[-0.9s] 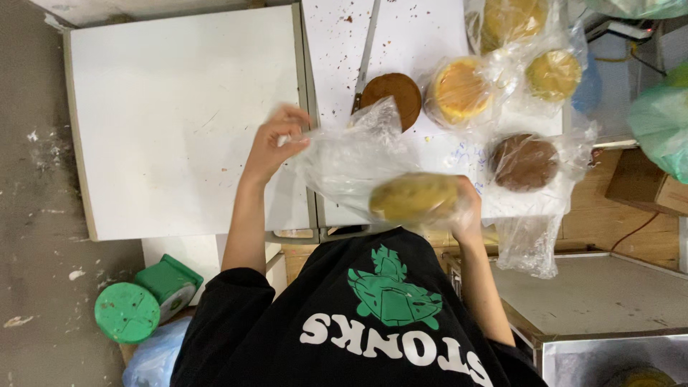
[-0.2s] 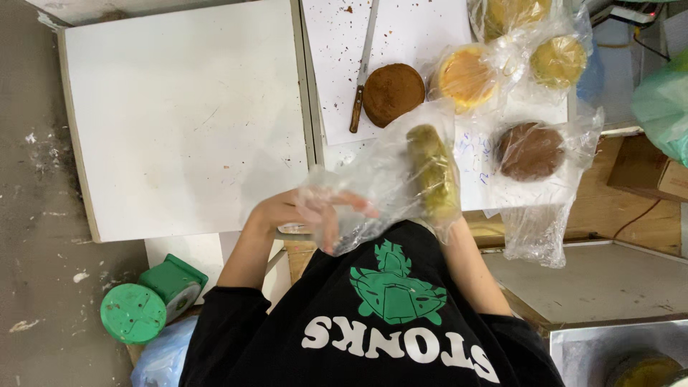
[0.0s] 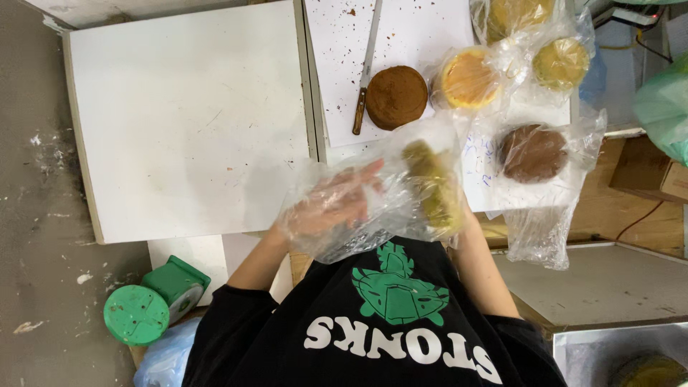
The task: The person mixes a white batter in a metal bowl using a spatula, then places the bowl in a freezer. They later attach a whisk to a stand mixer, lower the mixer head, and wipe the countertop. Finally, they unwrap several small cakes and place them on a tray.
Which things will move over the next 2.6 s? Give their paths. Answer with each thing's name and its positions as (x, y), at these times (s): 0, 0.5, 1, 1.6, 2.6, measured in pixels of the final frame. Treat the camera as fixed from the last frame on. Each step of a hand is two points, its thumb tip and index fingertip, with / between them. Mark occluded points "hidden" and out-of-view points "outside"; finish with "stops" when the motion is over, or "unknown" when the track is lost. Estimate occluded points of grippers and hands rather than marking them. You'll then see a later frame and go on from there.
round green cake: (431, 186) (375, 198) (130, 203) (275, 107) (401, 94)
clear plastic bag: (374, 191) (338, 184) (250, 97) (195, 85) (195, 85)
long knife with wooden handle: (368, 65) (368, 65) (368, 65) (356, 64) (467, 129)
left hand: (370, 218)/(388, 180) (349, 194)/(358, 186) (133, 208)/(106, 214) (272, 118)/(248, 92) (409, 132)/(414, 65)
right hand: (420, 158)/(409, 165) (405, 143)/(383, 155) (313, 132)/(314, 121) (356, 131)/(359, 106) (439, 192)/(436, 195)

